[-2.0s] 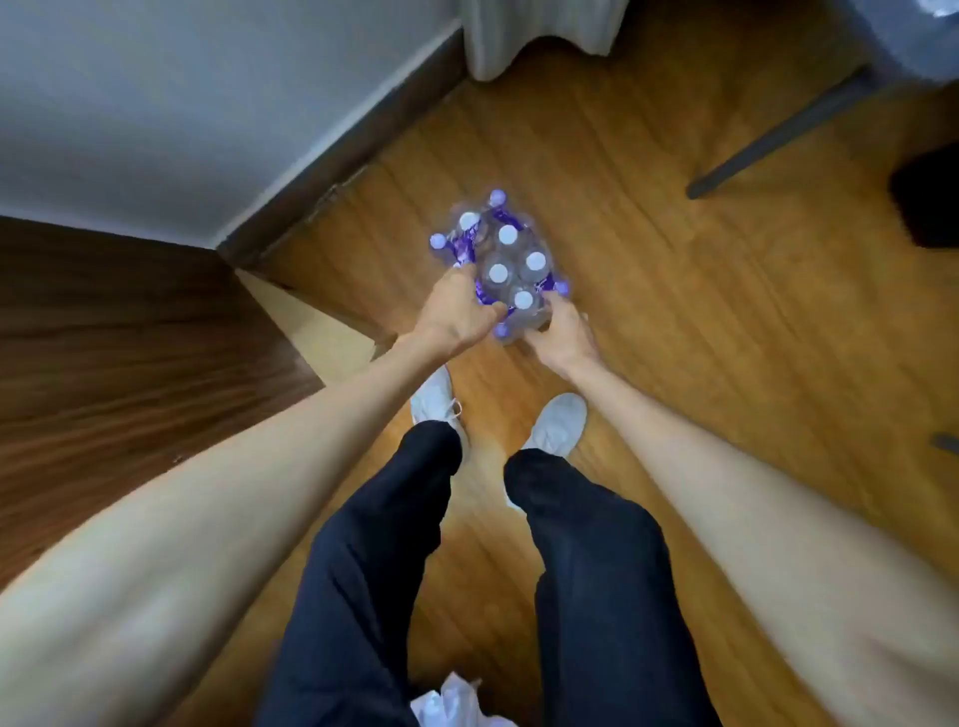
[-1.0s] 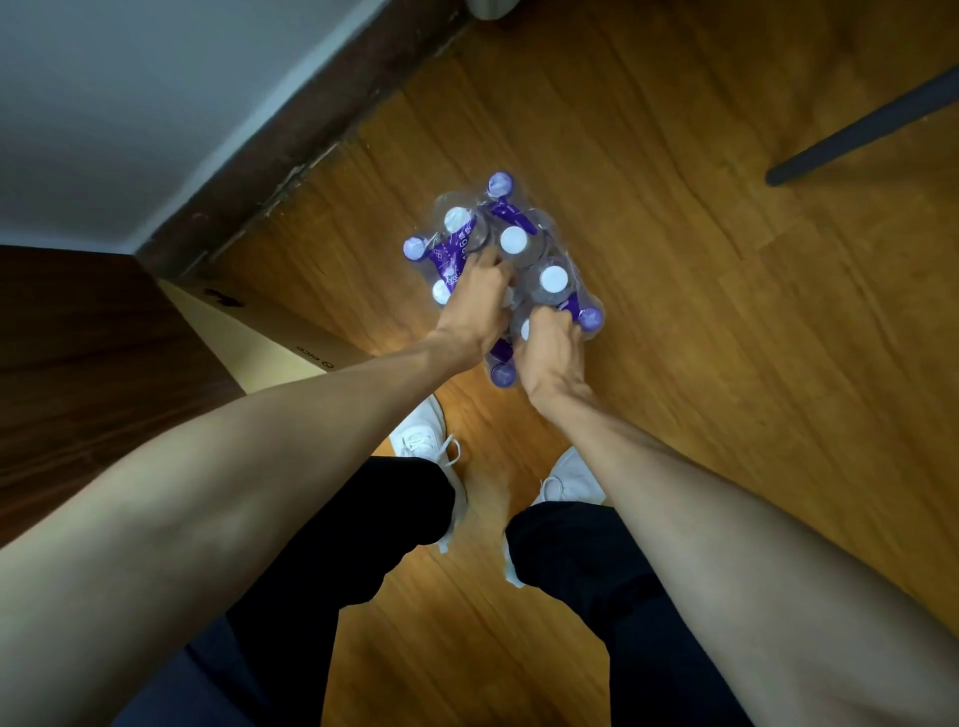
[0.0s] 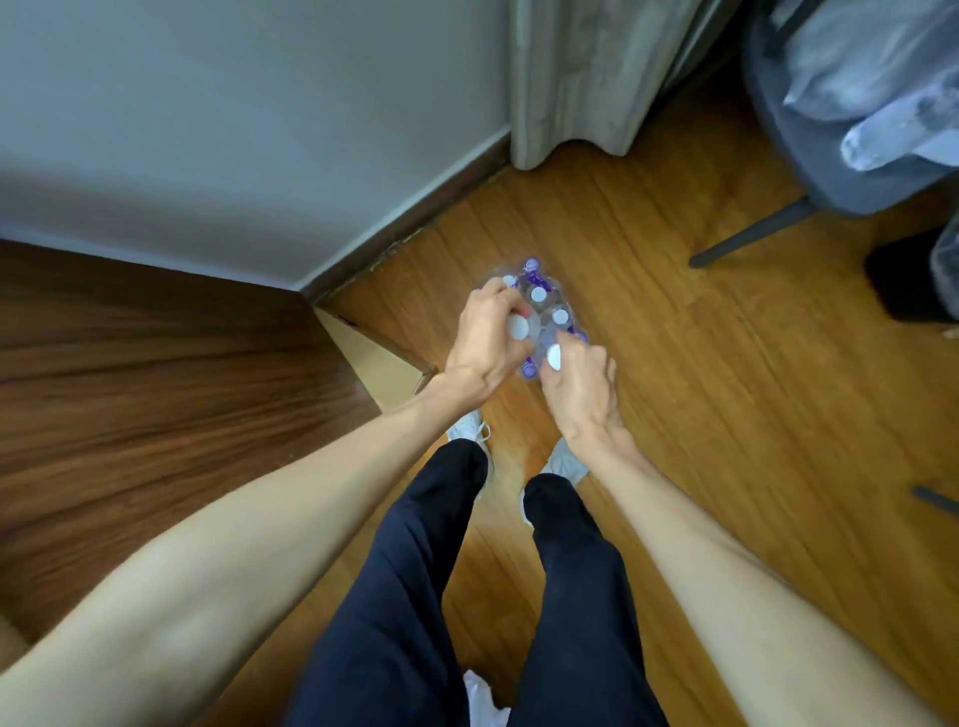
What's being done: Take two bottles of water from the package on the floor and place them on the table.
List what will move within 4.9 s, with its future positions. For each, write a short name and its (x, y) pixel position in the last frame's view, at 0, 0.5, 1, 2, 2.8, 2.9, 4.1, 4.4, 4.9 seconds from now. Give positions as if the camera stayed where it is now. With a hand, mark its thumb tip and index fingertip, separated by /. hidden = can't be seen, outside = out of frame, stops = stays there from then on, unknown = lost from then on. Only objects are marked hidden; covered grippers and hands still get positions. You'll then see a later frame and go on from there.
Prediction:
clear water bottle with white cap and blue label: (517, 330) (435, 469) outside outside outside outside hidden outside outside
clear water bottle with white cap and blue label: (550, 357) (535, 502) outside outside outside outside outside outside outside
left hand: (528, 344)/(525, 325) (473, 502)/(447, 471) outside outside outside outside outside outside outside
right hand: (554, 358)/(558, 341) (547, 508)/(540, 483) outside outside outside outside outside outside outside

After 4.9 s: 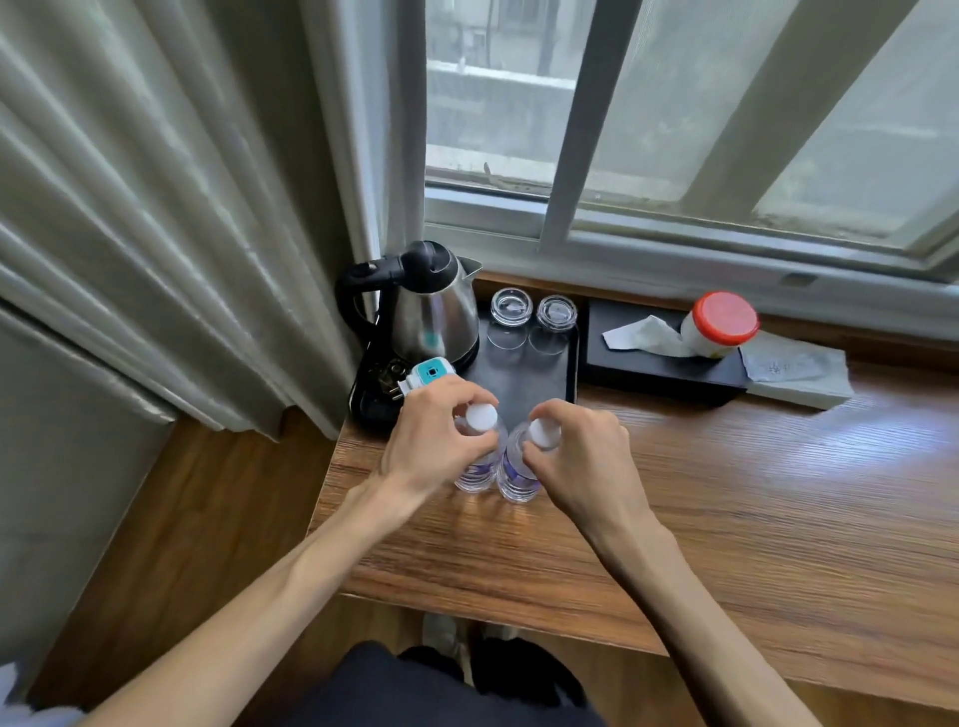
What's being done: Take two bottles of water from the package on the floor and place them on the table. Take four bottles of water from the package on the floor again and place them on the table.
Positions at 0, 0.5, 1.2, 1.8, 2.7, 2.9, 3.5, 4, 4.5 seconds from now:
left hand: (489, 436)/(497, 408) (507, 458)/(501, 399) (870, 626)/(880, 523) outside outside outside outside outside outside
right hand: (537, 437)/(538, 426) (523, 453)/(544, 401) (930, 669)/outside outside outside outside outside outside outside

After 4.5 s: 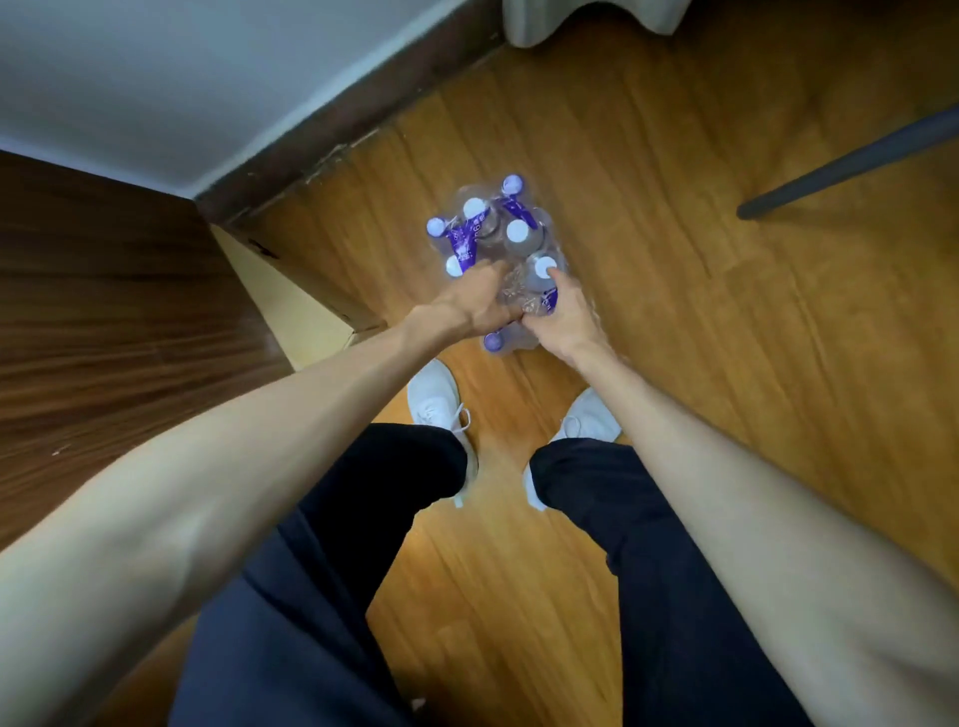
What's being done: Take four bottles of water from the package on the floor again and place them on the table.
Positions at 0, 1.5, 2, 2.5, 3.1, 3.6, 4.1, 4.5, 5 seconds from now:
clear water bottle with white cap and blue label: (515, 238) (386, 284) hidden hidden hidden hidden hidden hidden hidden
clear water bottle with white cap and blue label: (541, 274) (500, 352) hidden hidden hidden hidden hidden hidden hidden
left hand: (515, 308)/(508, 286) (318, 321)/(344, 231) unknown
right hand: (519, 315)/(548, 272) (488, 365)/(480, 343) unknown

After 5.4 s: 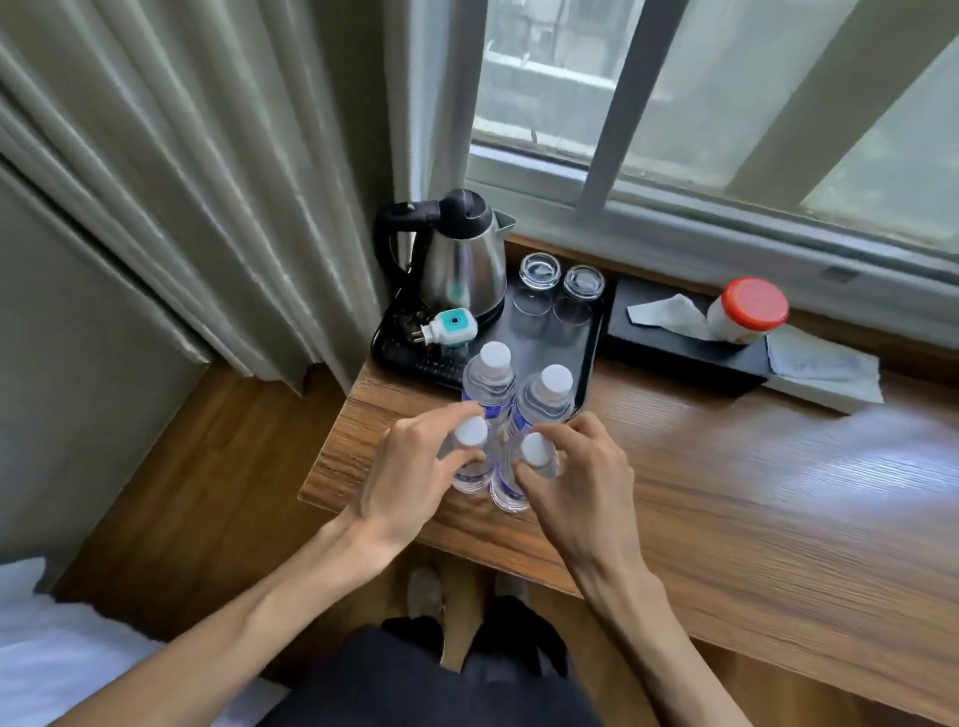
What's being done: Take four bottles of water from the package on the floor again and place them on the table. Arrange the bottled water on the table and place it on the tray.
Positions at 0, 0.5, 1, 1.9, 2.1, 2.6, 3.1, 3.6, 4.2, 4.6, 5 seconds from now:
clear water bottle with white cap and blue label: (470, 456) (474, 442) (472, 442) (475, 445) (470, 448) (400, 402) (456, 286) (538, 293) stops
clear water bottle with white cap and blue label: (521, 471) (523, 460) (526, 462) (530, 461) (532, 466) (608, 476) (640, 358) (586, 318) (581, 311) (580, 304) (581, 302)
left hand: (482, 453)/(483, 400) (487, 440)/(488, 385) (492, 443)/(490, 393) (503, 481)/(473, 414) (491, 486)/(470, 420) (424, 444)/(402, 385) (483, 312)/(459, 263) (562, 311)/(541, 267) (562, 316)/(534, 279) (564, 304)/(533, 275) (558, 311)/(534, 264)
right hand: (521, 458)/(522, 445) (521, 442)/(532, 425) (515, 453)/(541, 420) (491, 481)/(540, 439) (497, 485)/(545, 444) (558, 482)/(605, 455) (604, 363)/(642, 338) (563, 317)/(598, 292) (557, 306)/(590, 285) (557, 301)/(590, 279) (559, 306)/(620, 274)

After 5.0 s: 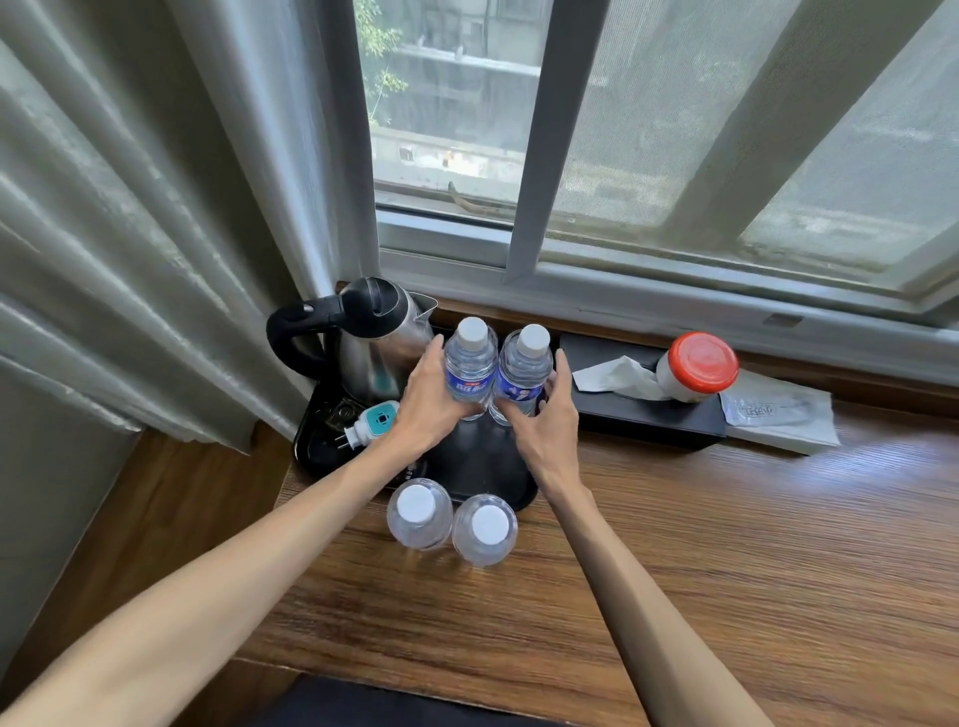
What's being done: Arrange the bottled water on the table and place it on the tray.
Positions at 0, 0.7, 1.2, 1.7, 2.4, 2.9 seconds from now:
clear water bottle with white cap and blue label: (420, 514) (420, 514) (420, 524) (441, 476) (460, 415) (458, 411)
clear water bottle with white cap and blue label: (485, 529) (485, 529) (482, 533) (508, 487) (517, 419) (514, 420)
left hand: (493, 403)/(463, 348) (404, 571)/(403, 476) (446, 563)/(427, 486) (466, 519)/(445, 444) (483, 446)/(458, 392) (484, 440)/(455, 394)
right hand: (494, 398)/(558, 351) (506, 589)/(514, 488) (452, 562)/(488, 502) (477, 511)/(518, 454) (485, 435)/(524, 398) (484, 438)/(526, 400)

